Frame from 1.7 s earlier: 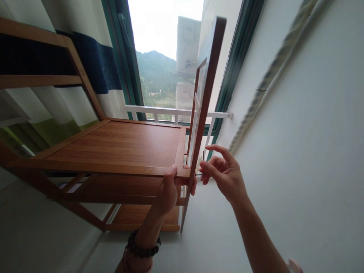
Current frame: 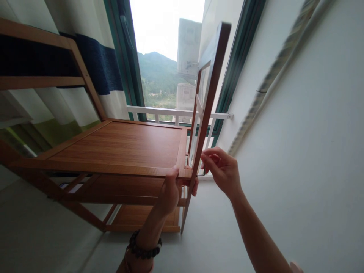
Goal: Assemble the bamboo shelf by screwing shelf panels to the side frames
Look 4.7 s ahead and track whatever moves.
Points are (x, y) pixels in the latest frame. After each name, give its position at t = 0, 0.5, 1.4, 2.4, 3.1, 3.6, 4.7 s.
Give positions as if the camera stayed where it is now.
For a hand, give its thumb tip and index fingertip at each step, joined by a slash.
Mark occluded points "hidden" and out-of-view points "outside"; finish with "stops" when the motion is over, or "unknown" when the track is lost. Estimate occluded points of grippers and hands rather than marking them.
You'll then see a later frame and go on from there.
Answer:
metal hex key: (204, 169) (203, 177) (204, 171) (202, 185) (203, 173) stops
right hand: (204, 158)/(202, 155) (205, 190)/(198, 181) (221, 180)/(200, 176) (205, 203)/(206, 186) (206, 172)/(210, 159) (204, 157)/(201, 158) (200, 153)/(203, 171)

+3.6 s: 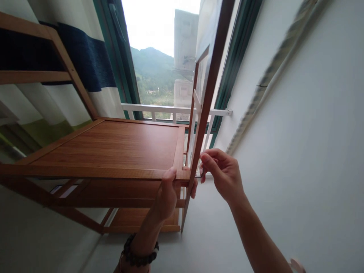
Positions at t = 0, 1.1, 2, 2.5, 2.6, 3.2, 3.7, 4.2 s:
left hand: (177, 166)/(195, 179) (178, 166)/(195, 184) (178, 167)/(193, 187) (178, 167)/(194, 189) (178, 167)/(194, 188) (179, 167)/(194, 189) (180, 167)/(193, 189) (178, 167)/(194, 186)
right hand: (203, 157)/(200, 159) (199, 152)/(202, 172) (204, 157)/(196, 157) (206, 161)/(194, 161) (206, 166)/(193, 158) (203, 164)/(195, 156) (199, 158)/(202, 176) (202, 157)/(199, 172)

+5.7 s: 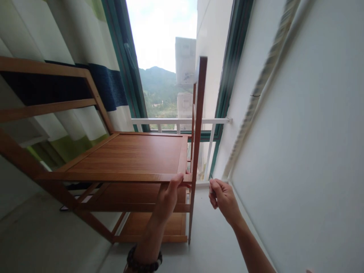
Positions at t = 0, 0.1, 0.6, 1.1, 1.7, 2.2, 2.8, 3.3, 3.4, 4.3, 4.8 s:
bamboo shelf rack: (136, 171) (139, 174) (143, 171) (148, 169) (151, 170) (149, 169) (153, 165) (150, 166) (150, 166) (150, 167) (143, 167)
metal hex key: (211, 179) (209, 183) (206, 230) (211, 229) (214, 181) (211, 178) (205, 183) (199, 181) stops
left hand: (181, 174)/(187, 182) (180, 175)/(184, 185) (180, 174)/(176, 187) (176, 170)/(172, 186) (172, 170)/(179, 173) (174, 172)/(182, 176) (176, 171)/(181, 180) (172, 171)/(177, 177) unknown
right hand: (211, 180)/(213, 193) (207, 185)/(210, 198) (206, 230)/(209, 239) (211, 237)/(211, 240) (215, 188)/(211, 194) (205, 184)/(203, 180) (210, 181)/(207, 186) (204, 185)/(200, 183) (203, 187)/(199, 184) stops

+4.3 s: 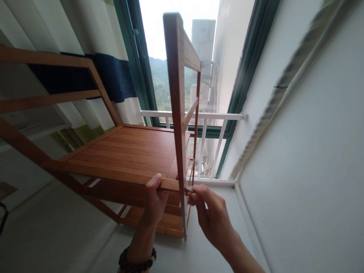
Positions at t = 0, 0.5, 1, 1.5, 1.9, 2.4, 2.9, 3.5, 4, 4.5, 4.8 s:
metal hex key: (190, 191) (192, 189) (193, 188) (192, 191) (192, 189) (191, 189) (190, 189) (189, 190) (190, 190) (192, 189) (204, 180)
left hand: (162, 173)/(177, 181) (164, 175)/(186, 180) (165, 175)/(186, 179) (165, 175)/(187, 180) (166, 175)/(185, 181) (165, 175)/(185, 182) (165, 175)/(183, 180) (166, 175)/(181, 182) (164, 174)/(180, 183) (162, 174)/(171, 177) (152, 170)/(153, 171)
right hand: (195, 197)/(189, 198) (198, 195)/(191, 194) (197, 194)/(190, 194) (196, 194)/(190, 195) (197, 194)/(189, 193) (200, 192)/(187, 186) (199, 194)/(186, 187) (194, 195)/(186, 192) (195, 195)/(189, 197) (195, 198)/(191, 196) (209, 185)/(205, 194)

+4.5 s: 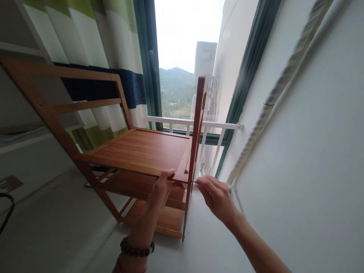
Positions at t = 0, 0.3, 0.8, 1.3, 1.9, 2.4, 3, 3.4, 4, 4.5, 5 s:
metal hex key: (196, 182) (205, 176) (200, 222) (206, 241) (207, 242) (210, 250) stops
left hand: (172, 168)/(179, 171) (164, 165)/(164, 165) (162, 173)/(170, 176) (183, 213)/(186, 203) (179, 223)/(184, 206) (155, 248)/(159, 243) (89, 242)/(95, 234) (107, 212)/(116, 207) (116, 199)/(123, 193) (104, 221)/(107, 221) (81, 191)/(96, 183)
right hand: (198, 188)/(195, 187) (209, 179)/(206, 187) (200, 217)/(200, 223) (210, 242)/(208, 246) (210, 247)/(209, 245) (191, 267)/(190, 261) (130, 248)/(131, 253) (121, 238)/(128, 245) (120, 236)/(127, 246) (120, 236)/(128, 244) (123, 239)/(128, 246)

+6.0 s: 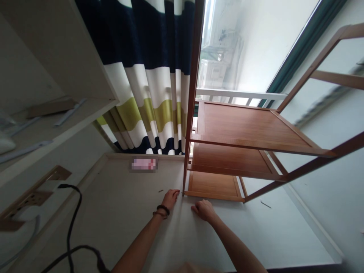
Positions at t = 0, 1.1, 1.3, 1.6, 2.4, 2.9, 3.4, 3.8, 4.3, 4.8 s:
small dark screw: (180, 193) (173, 182) stops
left hand: (178, 191)/(182, 192) (172, 180)/(173, 180) (166, 182)/(167, 182) (175, 194)/(176, 195) (205, 197)/(204, 199) (211, 193)/(211, 198) (211, 193)/(212, 199) (194, 204)/(195, 206) (163, 200)/(160, 193) (165, 199)/(164, 202)
right hand: (193, 206)/(197, 211) (194, 206)/(197, 211) (194, 207)/(197, 212) (202, 203)/(202, 207) (248, 197)/(245, 199) (247, 199)/(247, 200) (252, 205)/(253, 205) (233, 217)/(232, 215) (187, 214)/(186, 214) (199, 204)/(196, 205)

